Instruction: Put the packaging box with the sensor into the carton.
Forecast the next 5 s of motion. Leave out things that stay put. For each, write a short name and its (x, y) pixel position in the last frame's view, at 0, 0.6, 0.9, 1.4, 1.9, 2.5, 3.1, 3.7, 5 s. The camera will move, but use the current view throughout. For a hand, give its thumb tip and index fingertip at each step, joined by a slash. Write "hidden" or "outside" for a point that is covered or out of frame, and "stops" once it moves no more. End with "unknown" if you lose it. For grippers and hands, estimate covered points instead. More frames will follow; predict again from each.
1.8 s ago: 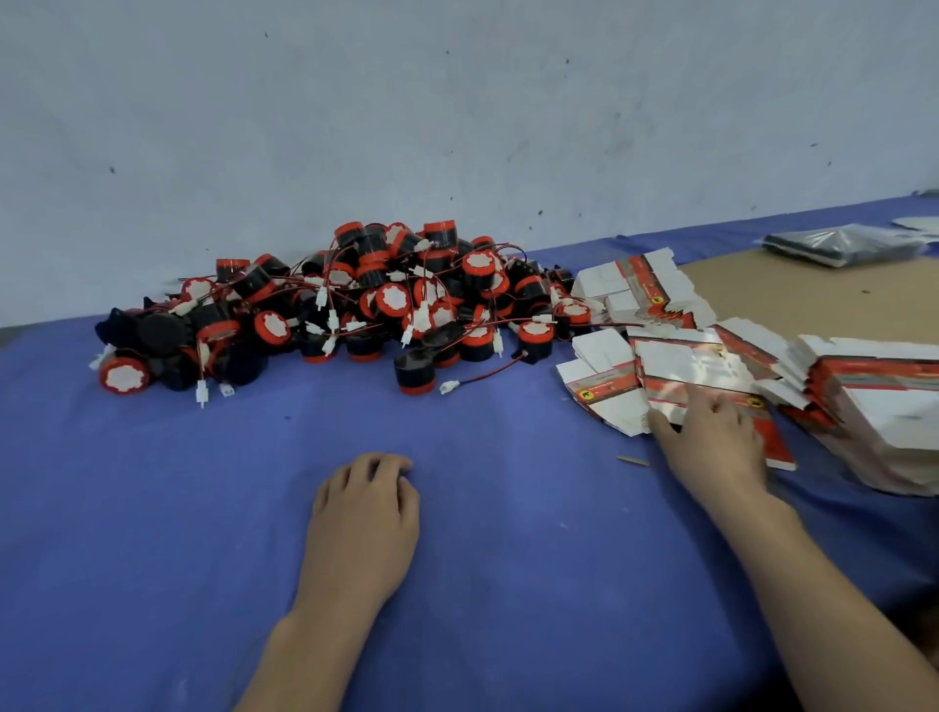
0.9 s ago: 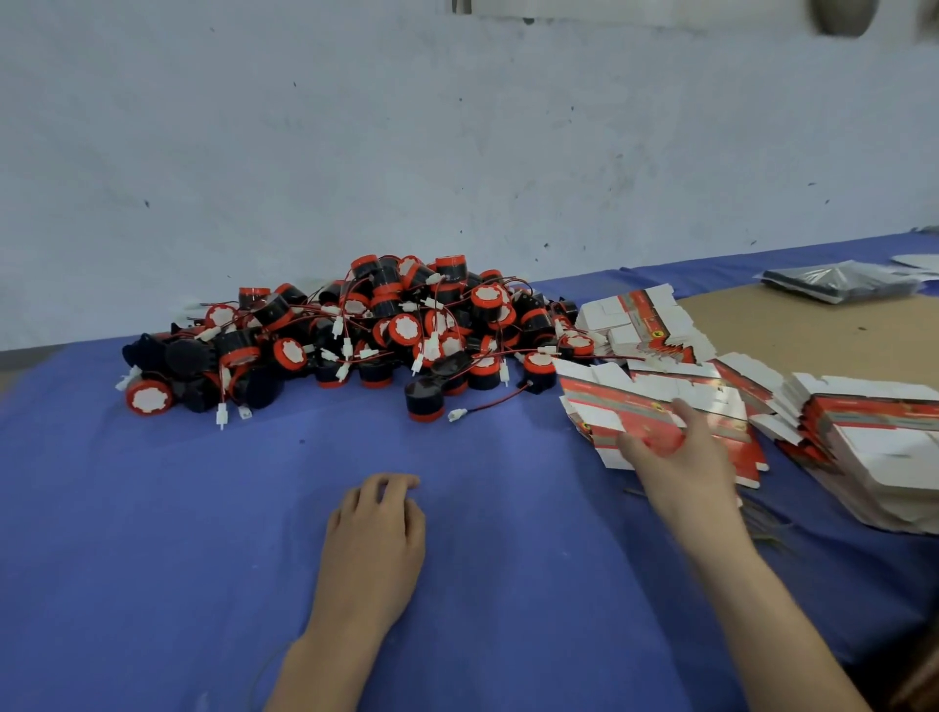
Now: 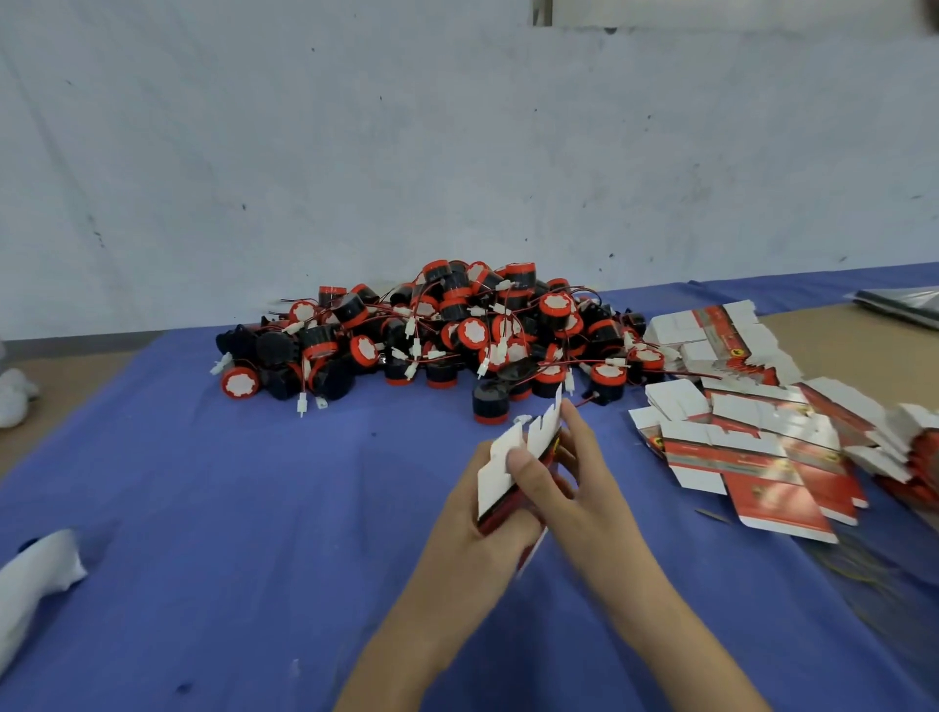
red and white packaging box: (521, 470) (495, 501) (498, 489) (500, 500) (507, 503) (507, 495) (503, 513) (527, 503) (507, 483)
left hand: (540, 499)/(557, 437) (484, 438)/(464, 403) (482, 438)/(482, 395) (486, 457)/(483, 391) (498, 448)/(478, 386) (506, 451)/(507, 404) (495, 468)/(503, 466) (514, 432)/(549, 441) (490, 445)/(515, 439)
right hand: (502, 457)/(527, 417) (520, 463)/(478, 431) (511, 474)/(519, 398) (535, 457)/(489, 441) (542, 448)/(490, 451) (539, 458)/(512, 418) (515, 474)/(504, 431) (550, 474)/(523, 446) (543, 470)/(518, 410)

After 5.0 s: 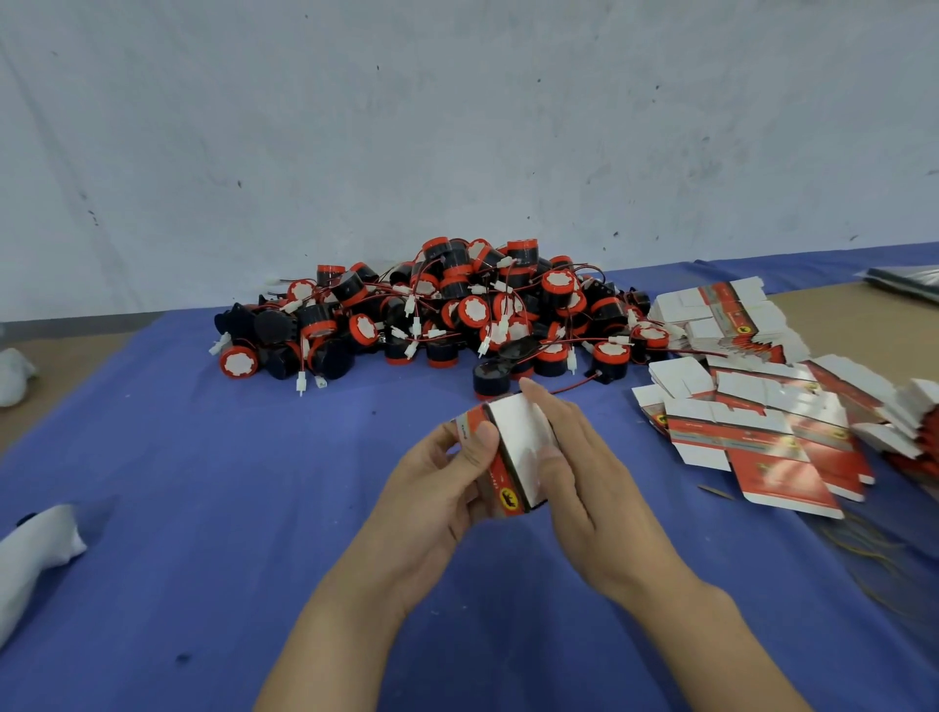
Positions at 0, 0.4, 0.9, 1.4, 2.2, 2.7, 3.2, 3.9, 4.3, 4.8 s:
red and white packaging box: (506, 457) (496, 462) (566, 458) (556, 483) stops
red and black wired sensor: (491, 377) (491, 377) (491, 377) (496, 366) (574, 380) (550, 343) (517, 417) (565, 338) (600, 333) (503, 324)
left hand: (489, 418)/(514, 413) (500, 511)/(557, 469) (479, 391)/(497, 380) (510, 378)/(486, 361) (566, 431)/(593, 318) (481, 354)/(488, 352) (532, 352)/(550, 353) (501, 319)/(514, 317) (560, 334)/(563, 319) (475, 313)/(473, 310)
right hand: (543, 443)/(518, 383) (510, 444)/(507, 413) (601, 439)/(588, 429) (664, 362)/(658, 332) (610, 298)/(536, 308) (542, 328)/(533, 310) (454, 436)/(465, 372) (575, 332)/(580, 299) (622, 325)/(599, 315) (652, 318)/(640, 289)

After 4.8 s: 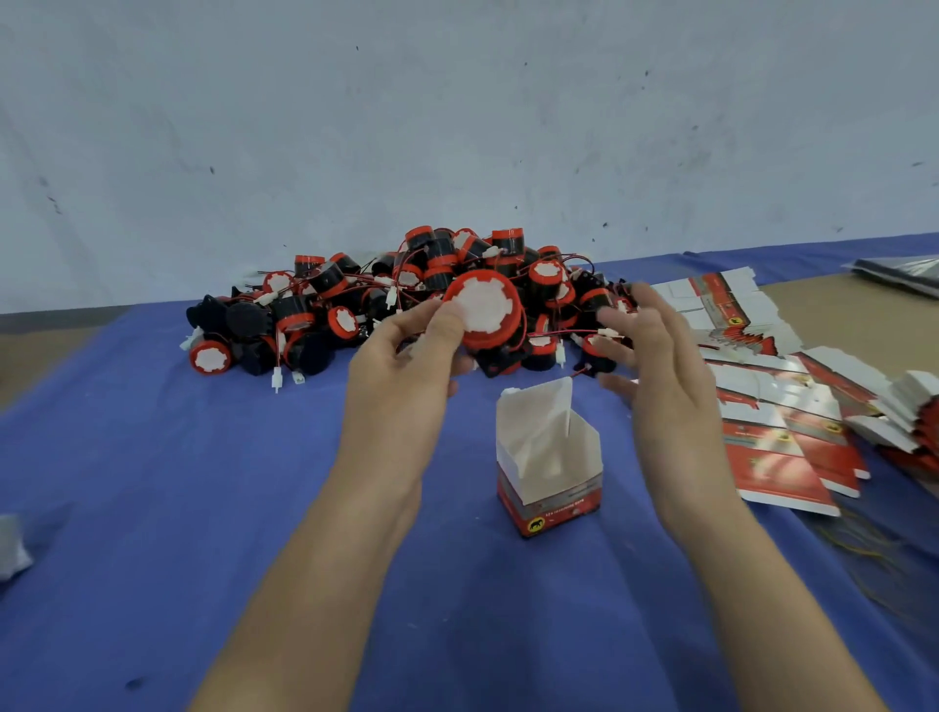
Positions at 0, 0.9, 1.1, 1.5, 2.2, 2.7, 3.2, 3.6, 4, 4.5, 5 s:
red and white packaging box: (547, 470) (494, 474) (512, 464) (512, 454) (523, 444) (522, 445) (519, 449) (521, 449) (511, 454) stops
red and black wired sensor: (484, 314) (492, 400) (502, 433) (505, 453) (516, 457) (517, 457) (514, 455) (515, 456) (504, 460) stops
left hand: (452, 302)/(452, 299) (473, 367)/(457, 390) (489, 409)/(472, 434) (481, 430)/(476, 447) (517, 464)/(503, 466) (513, 456)/(520, 438) (478, 470)/(482, 457) (491, 451)/(497, 432) (476, 437)/(468, 426) (448, 489)/(464, 469) (472, 452)/(498, 436)
right hand: (643, 306)/(630, 275) (494, 510)/(517, 448) (485, 500)/(518, 447) (488, 500)/(524, 456) (533, 443)/(536, 427) (532, 441)/(540, 432) (533, 441)/(539, 433) (529, 438)/(537, 432) (514, 443)/(527, 431) (528, 435)/(529, 440) (528, 442)/(526, 440)

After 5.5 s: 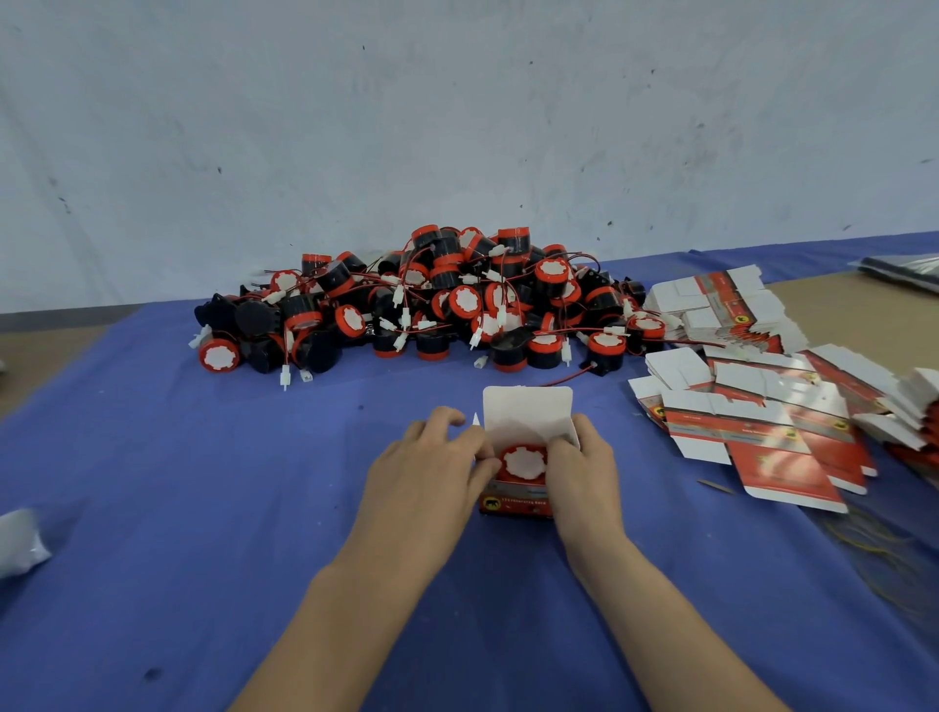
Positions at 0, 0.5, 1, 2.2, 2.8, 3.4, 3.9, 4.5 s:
red and white packaging box: (522, 462) (521, 456) (492, 471) (485, 499) (479, 512) stops
red and black wired sensor: (524, 464) (518, 463) (491, 472) hidden hidden hidden hidden hidden
left hand: (497, 452)/(486, 455) (511, 460)/(473, 488) (432, 419)/(450, 426) (455, 459)/(470, 464) (457, 500)/(480, 486) (458, 508)/(477, 467) (457, 505)/(467, 495) (449, 513)/(462, 507)
right hand: (558, 459)/(537, 442) (546, 434)/(539, 450) (536, 403)/(490, 413) (498, 457)/(507, 469) (504, 509)/(486, 472) (501, 496)/(479, 472) (505, 497)/(479, 474) (503, 513)/(472, 480)

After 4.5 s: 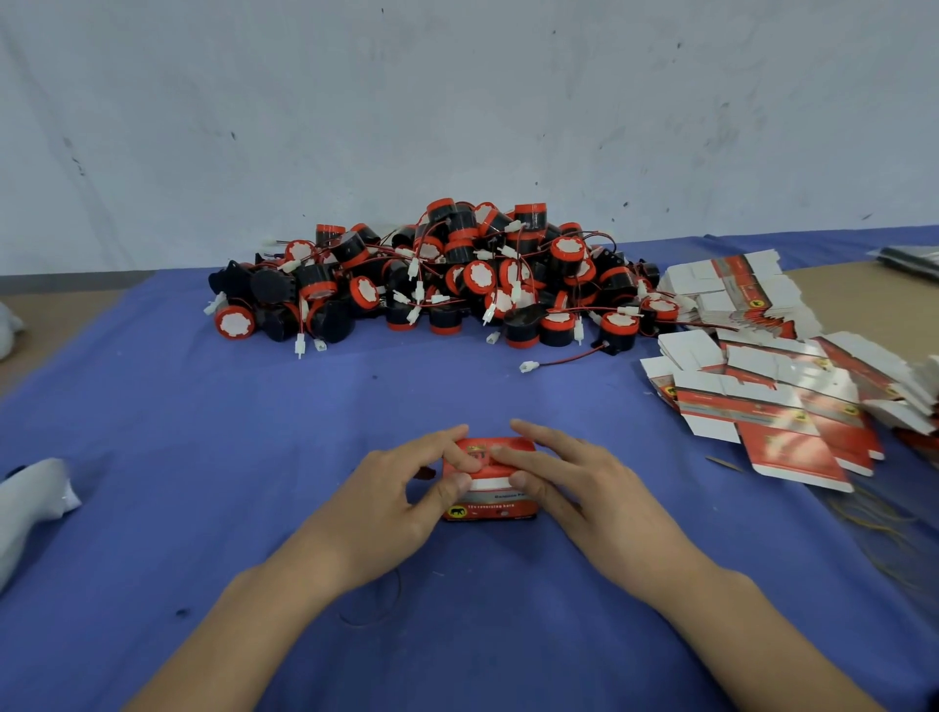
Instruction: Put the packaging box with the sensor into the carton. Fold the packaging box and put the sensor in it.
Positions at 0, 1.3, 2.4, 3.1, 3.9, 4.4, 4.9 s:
red and white packaging box: (490, 482) (504, 421) (663, 471) hidden hidden hidden hidden
left hand: (465, 477)/(479, 472) (465, 373)/(491, 389) (628, 445)/(647, 462) outside (510, 457)/(508, 434) stops
right hand: (519, 478)/(488, 447) (527, 391)/(505, 392) (734, 416)/(684, 401) (750, 539)/(738, 495) (634, 478)/(629, 444) (598, 442)/(596, 411) (653, 422)/(664, 381)

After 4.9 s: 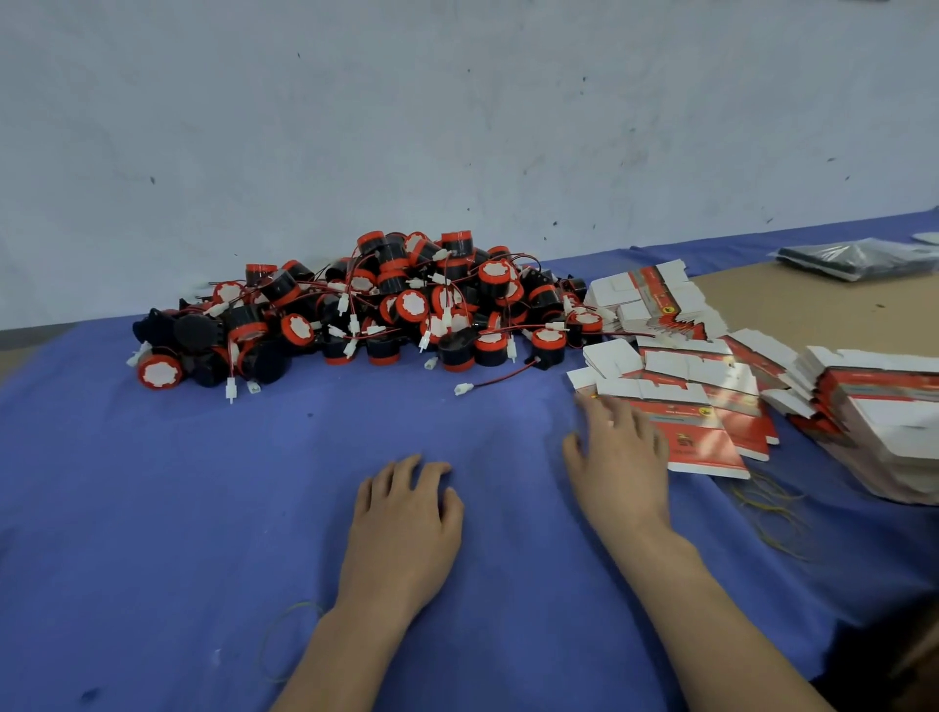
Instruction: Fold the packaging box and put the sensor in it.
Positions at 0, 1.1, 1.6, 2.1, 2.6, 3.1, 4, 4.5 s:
red and white packaging box: (678, 423) (435, 399) (389, 437) (382, 442) (398, 465) (418, 471) (454, 468) (440, 467)
left hand: (445, 486)/(446, 458) (384, 409)/(405, 390) (385, 433)/(407, 396) (388, 429)/(408, 388) (343, 392)/(354, 348) (354, 415)/(367, 351) (413, 400)/(456, 399) (436, 446)/(436, 414)
right hand: (574, 432)/(583, 392) (456, 448)/(468, 372) (375, 405)/(410, 354) (369, 416)/(394, 363) (400, 432)/(395, 369) (419, 427)/(398, 432) (452, 456)/(435, 423) (397, 480)/(417, 389)

